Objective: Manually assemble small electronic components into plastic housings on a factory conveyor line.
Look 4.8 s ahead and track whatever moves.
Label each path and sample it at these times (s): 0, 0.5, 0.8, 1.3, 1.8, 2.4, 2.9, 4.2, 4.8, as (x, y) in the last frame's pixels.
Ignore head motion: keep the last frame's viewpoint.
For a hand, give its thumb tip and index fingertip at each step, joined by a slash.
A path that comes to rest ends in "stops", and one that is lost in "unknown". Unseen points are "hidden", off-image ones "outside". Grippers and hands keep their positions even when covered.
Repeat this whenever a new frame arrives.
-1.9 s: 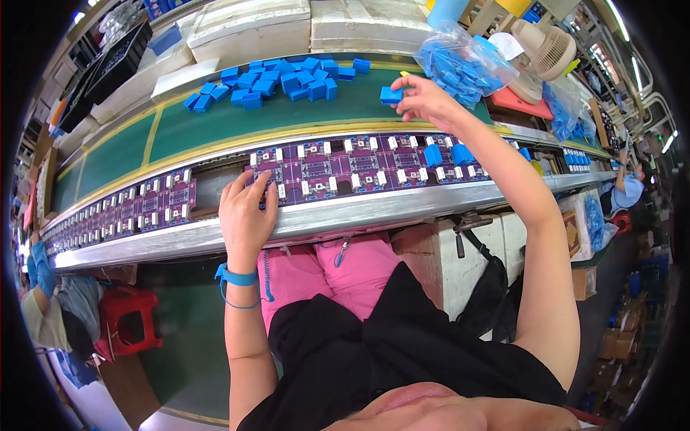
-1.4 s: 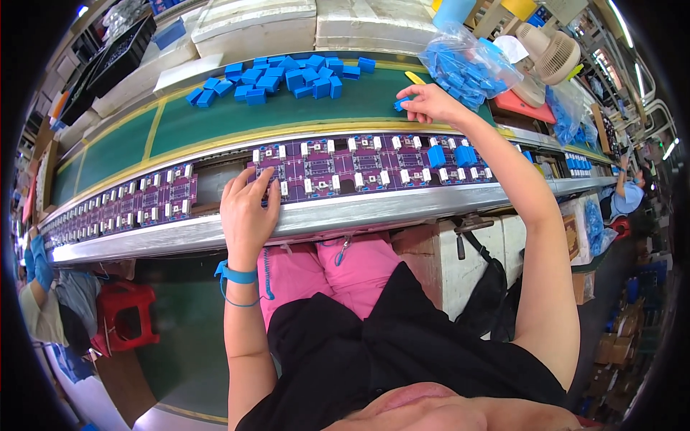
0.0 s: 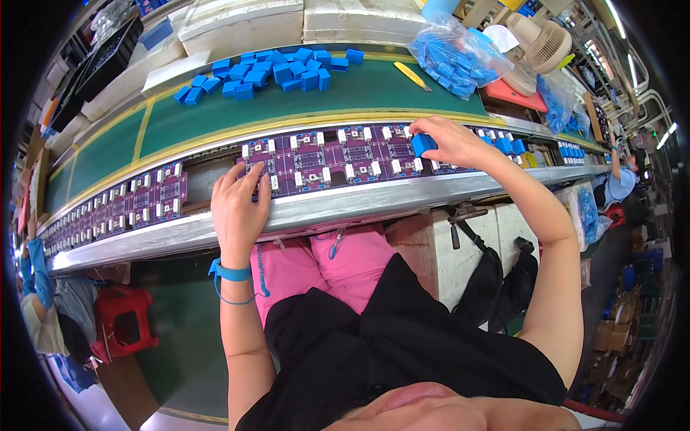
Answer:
blue box capacitor: (355, 56) (355, 56) (355, 56) (355, 56) (341, 57) (387, 103) (394, 143) (397, 146) (400, 146)
left hand: (264, 177)/(261, 164) (263, 177)/(260, 164) (263, 177)/(260, 164) (265, 178)/(265, 165) (277, 181)/(276, 167) (262, 182)/(261, 165) stops
right hand: (426, 154)/(415, 131) (427, 154)/(415, 130) (425, 155)/(414, 133) (415, 130)/(403, 107) (345, 60)/(349, 44) (388, 98)/(388, 93) (402, 156)/(391, 134) (408, 157)/(394, 136) (409, 158)/(400, 138)

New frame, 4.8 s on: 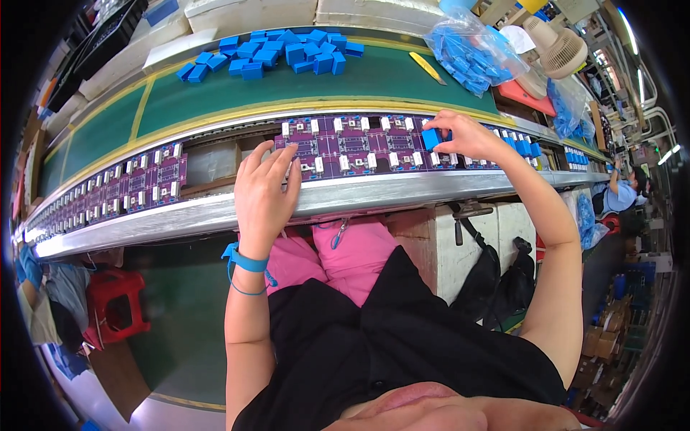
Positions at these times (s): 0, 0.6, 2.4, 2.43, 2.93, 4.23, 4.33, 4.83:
blue box capacitor: (354, 50) (354, 50) (354, 50) (354, 50) (354, 50) (391, 93) (409, 114) (419, 137)
right hand: (437, 151)/(428, 130) (440, 149)/(431, 126) (437, 149)/(429, 125) (437, 148)/(428, 125) (421, 129)/(408, 105) (395, 102)/(388, 85) (415, 122)/(407, 103) (428, 147)/(420, 126)

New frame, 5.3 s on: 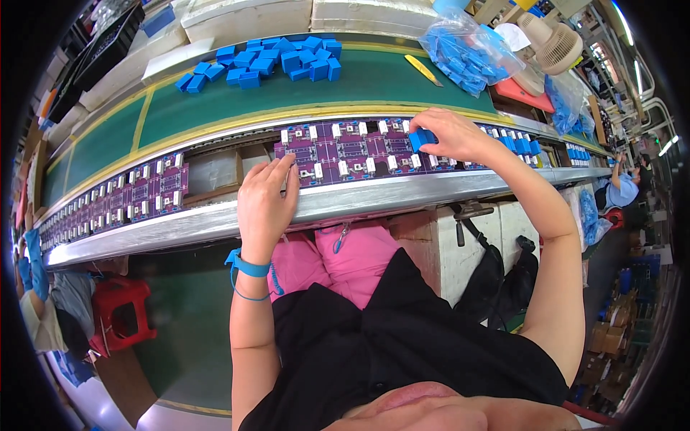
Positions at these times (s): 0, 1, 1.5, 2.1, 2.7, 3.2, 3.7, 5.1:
blue box capacitor: (334, 69) (334, 66) (379, 108) (389, 139) (390, 139) (390, 139) (388, 140) (396, 135)
blue box capacitor: (319, 70) (319, 70) (319, 70) (319, 70) (319, 70) (319, 70) (319, 70) (341, 62)
purple circuit board panel: (424, 147) (417, 147) (415, 159) stops
left hand: (295, 170)/(292, 157) (299, 173)/(298, 158) (298, 173)/(295, 158) (300, 172)/(297, 158) (295, 169)/(291, 156) (293, 168)/(291, 156) (292, 168)/(290, 157) (298, 167)/(292, 173)
right hand: (425, 148)/(417, 131) (328, 74)/(336, 56) (388, 120)/(375, 99) (395, 151)/(387, 127) (394, 151)/(388, 128) (395, 151)/(387, 128) (392, 152)/(387, 130) (335, 69)/(338, 52)

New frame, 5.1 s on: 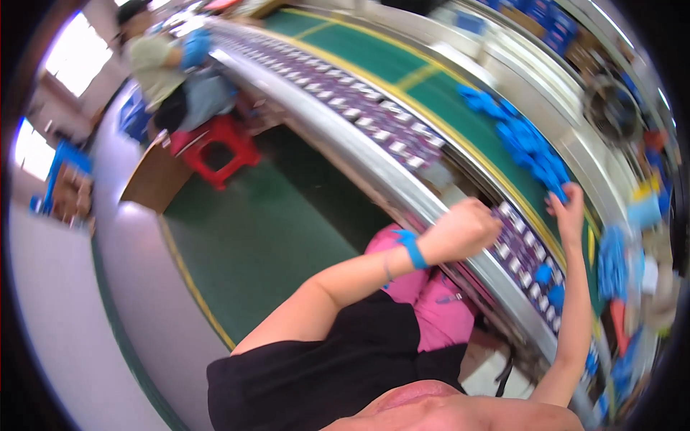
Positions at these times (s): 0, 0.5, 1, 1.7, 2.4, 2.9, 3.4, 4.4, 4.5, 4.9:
blue box capacitor: (560, 195) (550, 265) (544, 269) (543, 269) (544, 270) (543, 269) (542, 268) (552, 283) stops
blue box capacitor: hidden (557, 180) (557, 180) (557, 180) (557, 180) (557, 180) (557, 180) (557, 180) (557, 180) (553, 201)
left hand: (493, 233)/(486, 232) (490, 229)/(495, 223) stops
right hand: (552, 194)/(561, 185) (541, 275)/(548, 252) (535, 278)/(541, 259) (537, 278)/(541, 262) (535, 277)/(541, 260) (536, 275)/(541, 260) (533, 278)/(537, 260) (549, 224)/(550, 195) (545, 193)/(543, 170) (544, 204)/(545, 188)

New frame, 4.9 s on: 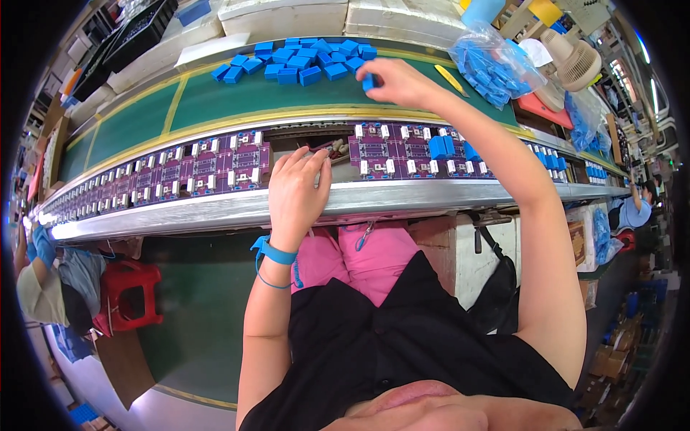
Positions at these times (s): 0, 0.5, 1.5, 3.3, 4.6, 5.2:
blue box capacitor: (369, 83) (408, 145) (408, 148) (408, 146) (422, 144) (422, 144)
blue box capacitor: (368, 52) (368, 52) (368, 52) (368, 52) (368, 52) (403, 75)
right hand: (372, 91)/(361, 78) (414, 154)/(405, 137) (415, 155)/(407, 140) (416, 158)/(410, 143) (383, 64)/(381, 48) (409, 76)/(403, 66)

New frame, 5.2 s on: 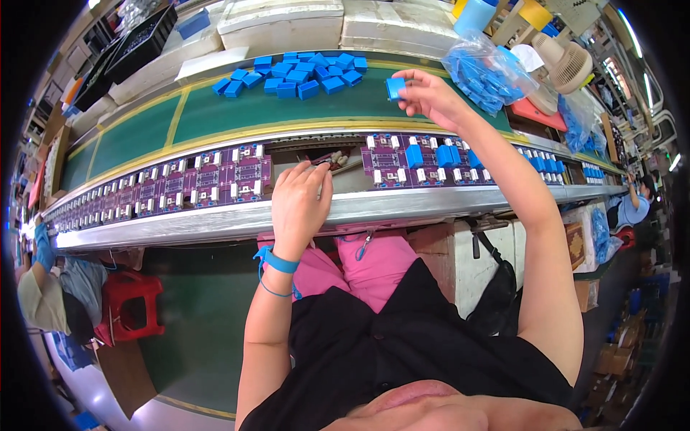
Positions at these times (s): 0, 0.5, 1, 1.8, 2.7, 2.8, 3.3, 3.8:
blue box capacitor: (396, 88) (408, 152) (407, 153) (407, 156) (435, 158) (447, 159) stops
blue box capacitor: (351, 78) (351, 78) (351, 78) (351, 78) (351, 78) (351, 78) (351, 78) (377, 93)
purple circuit board panel: (474, 164) (474, 164) (474, 164) (474, 164) (530, 164) (534, 165) (513, 163) (513, 163)
left hand: (328, 175)/(325, 167) (328, 172)/(326, 166) (328, 174)/(327, 166) (329, 174)/(328, 166) (320, 177)/(319, 168) (323, 176)/(321, 168) outside unknown
right hand: (402, 88)/(396, 79) (414, 162)/(406, 141) (412, 163)/(404, 143) (411, 167)/(404, 144) (435, 170)/(430, 153) (450, 170)/(442, 152) (364, 98)/(353, 83) (374, 104)/(365, 90)

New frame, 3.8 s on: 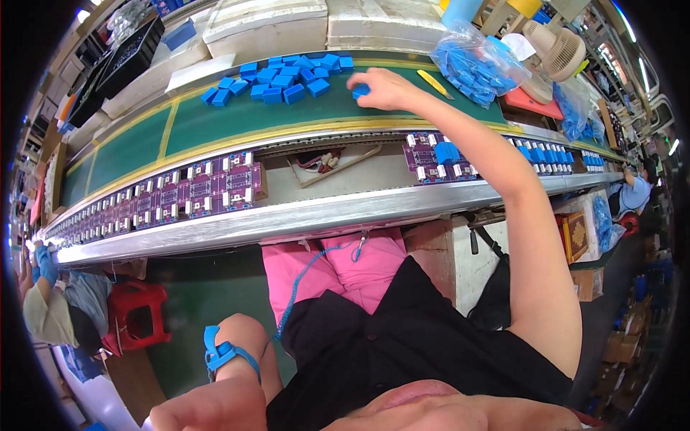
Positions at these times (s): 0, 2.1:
blue box capacitor: (360, 92) (414, 154)
right hand: (358, 102)/(350, 89) (414, 164)/(410, 154)

